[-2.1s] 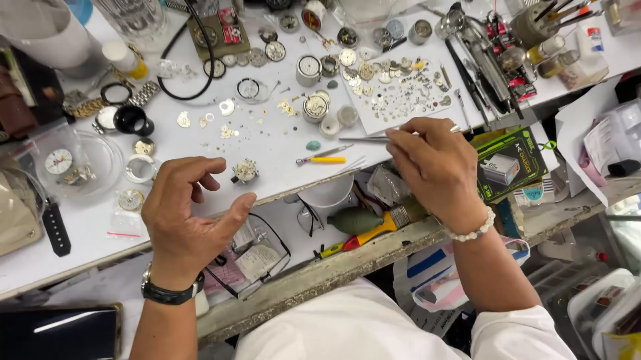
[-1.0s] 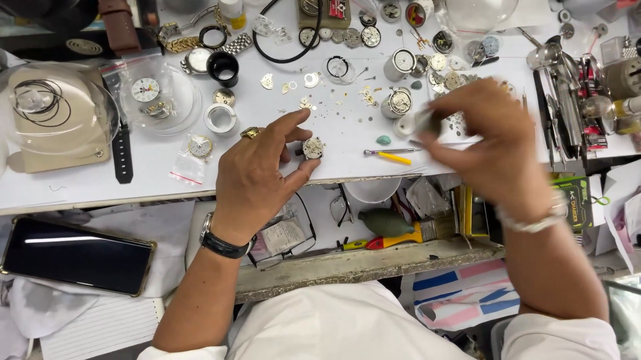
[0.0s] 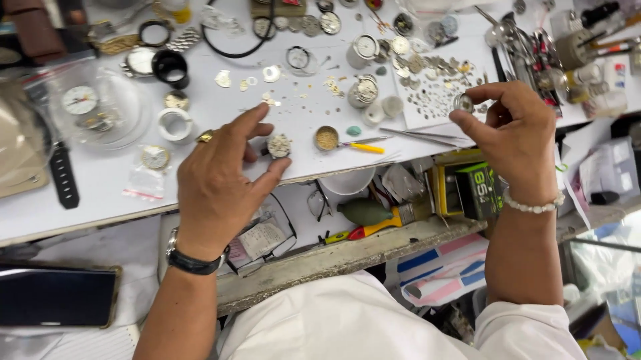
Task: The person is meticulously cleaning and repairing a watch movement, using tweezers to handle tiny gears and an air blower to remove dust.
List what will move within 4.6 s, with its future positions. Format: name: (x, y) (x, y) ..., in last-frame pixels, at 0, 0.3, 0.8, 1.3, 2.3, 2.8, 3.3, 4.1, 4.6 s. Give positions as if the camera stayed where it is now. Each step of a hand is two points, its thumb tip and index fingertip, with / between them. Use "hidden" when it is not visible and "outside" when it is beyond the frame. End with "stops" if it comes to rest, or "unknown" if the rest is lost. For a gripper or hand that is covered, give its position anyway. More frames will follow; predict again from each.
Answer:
steel tweezers: (421, 136) (421, 136) (421, 136) (421, 136) (421, 136) (421, 136) (421, 136) (490, 126) (282, 142)
round metal tin lid: (463, 104) (478, 124) stops
left hand: (285, 161)/(263, 112) (285, 157)/(266, 112) (282, 160)/(264, 127) (321, 208)/(315, 148) (334, 281)/(358, 251) (330, 233)/(337, 194) (337, 250)/(355, 255) (328, 240)/(326, 228) (316, 244)/(315, 227)
right hand: (455, 110)/(471, 95) (469, 131)/(482, 117) (372, 165)/(374, 157) (343, 182)/(341, 162) (374, 216)/(366, 212) (376, 217)/(378, 212) (514, 127)/(522, 117) (457, 121)/(480, 122) (278, 131)/(268, 127)

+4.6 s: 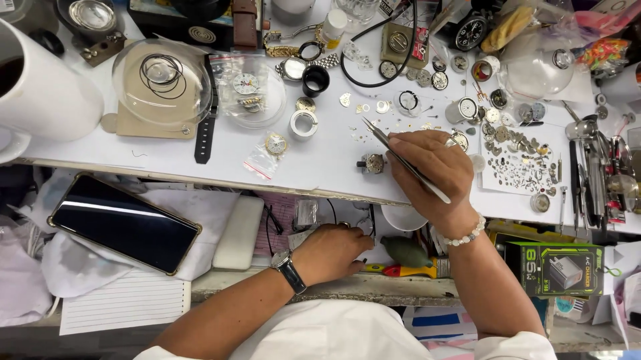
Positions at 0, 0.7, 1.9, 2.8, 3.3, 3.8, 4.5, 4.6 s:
steel tweezers: (407, 163) (418, 177) (370, 260) (479, 314) outside (552, 239) (504, 204) (501, 200)
thin black-framed eyeglasses: (351, 218) (351, 218) (319, 250) hidden hidden hidden hidden hidden
left hand: (362, 265)/(364, 250) (360, 267)/(363, 248) (292, 257)/(276, 248) unknown
right hand: (393, 154)/(390, 148) (411, 169)/(402, 164) (370, 263)/(367, 248) outside outside (527, 262)/(551, 235) (496, 201)/(501, 198) (497, 200)/(502, 196)

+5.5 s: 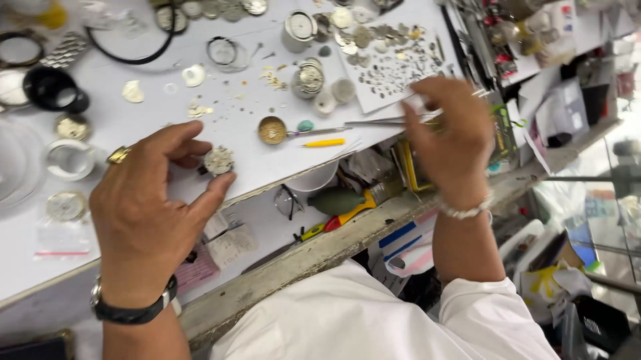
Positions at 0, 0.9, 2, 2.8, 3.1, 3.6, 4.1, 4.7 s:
small round metal tin of granules: (271, 130) (265, 129) (293, 144) (289, 256) (289, 254) (297, 235) (296, 225) (296, 250)
round metal tin lid: hidden (265, 128) (296, 143) (293, 258) (293, 255) (302, 235) (301, 224) (301, 249)
left hand: (233, 175)/(194, 131) (219, 175)/(181, 131) (218, 174)/(185, 130) (215, 168)/(200, 143) (216, 167)/(206, 144) (219, 168)/(208, 146) (217, 167)/(204, 145) (227, 171)/(204, 143)
right hand: (402, 102)/(409, 95) (262, 143)/(258, 126) (284, 158)/(291, 142) (287, 253)/(296, 252) (286, 263)/(292, 250) (292, 257)/(304, 254) (290, 248)/(300, 245) (291, 252)/(303, 249)

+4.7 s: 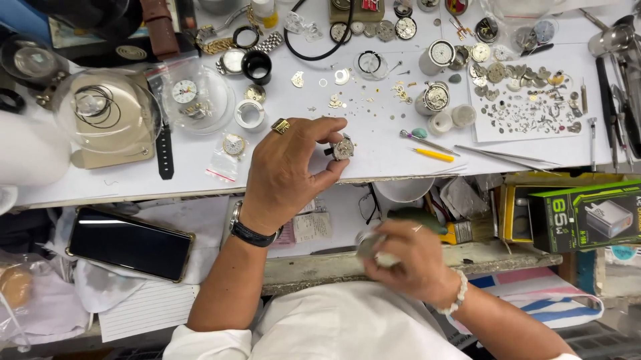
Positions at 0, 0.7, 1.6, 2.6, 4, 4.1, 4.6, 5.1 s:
steel tweezers: (505, 157) (505, 157) (505, 157) (505, 157) (571, 173) (524, 169) (464, 146) (464, 139)
small round metal tin of granules: (370, 245) (378, 233) (388, 222) (382, 150) stops
round metal tin lid: (373, 247) (382, 235) (391, 223) (462, 129) (565, 137) stops
left hand: (341, 154)/(339, 123) (337, 149)/(335, 121) (337, 157)/(331, 112) stops
right hand: (365, 245)/(376, 246) (372, 234)/(392, 228) (378, 224)/(398, 214) (447, 149)/(466, 107) (547, 172)/(575, 156) (507, 170)/(517, 157) (447, 145)/(451, 144) (454, 140)/(455, 140)

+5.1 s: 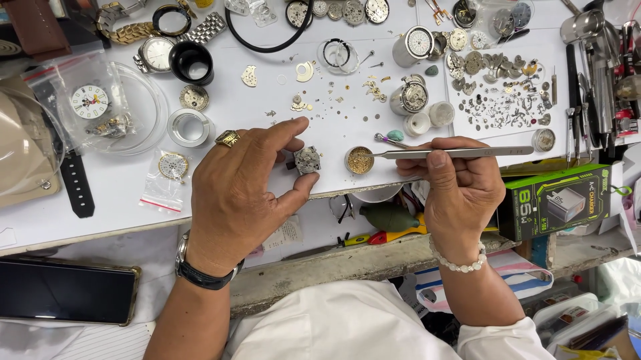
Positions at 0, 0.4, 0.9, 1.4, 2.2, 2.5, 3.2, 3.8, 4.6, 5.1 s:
steel tweezers: (451, 153) (453, 200) (432, 204) (446, 202) (443, 194) (444, 193) (434, 194) (425, 189) (395, 238) (384, 232)
right hand: (438, 152)/(437, 149) (440, 196)/(450, 185) (416, 197)/(424, 192) (434, 198)/(443, 190) (429, 188)/(438, 180) (429, 188)/(437, 179) (415, 188)/(421, 179) (408, 183)/(414, 174) (386, 239)/(399, 234) (375, 228)/(382, 226)

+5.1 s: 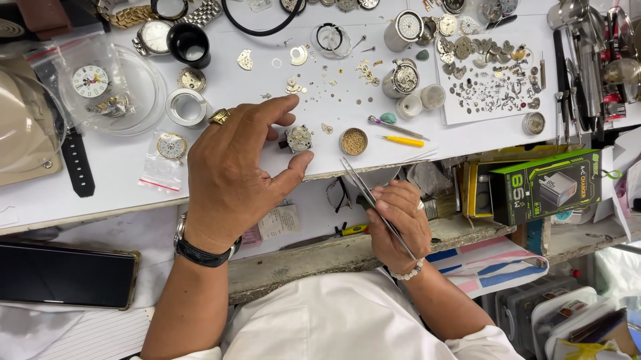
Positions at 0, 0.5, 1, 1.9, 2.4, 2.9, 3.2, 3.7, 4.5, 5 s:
steel tweezers: (381, 213) (389, 218) (388, 214) (399, 205) (393, 219) (390, 217) (406, 203) (356, 192) (361, 200) (367, 200)
right hand: (372, 210)/(378, 207) (381, 212)/(387, 210) (378, 212)/(384, 210) (389, 204)/(396, 200) (385, 210)/(388, 213) (382, 212)/(386, 214) (393, 201)/(400, 199) (353, 190)/(355, 188) (354, 195)/(356, 194) (359, 194)/(361, 194)

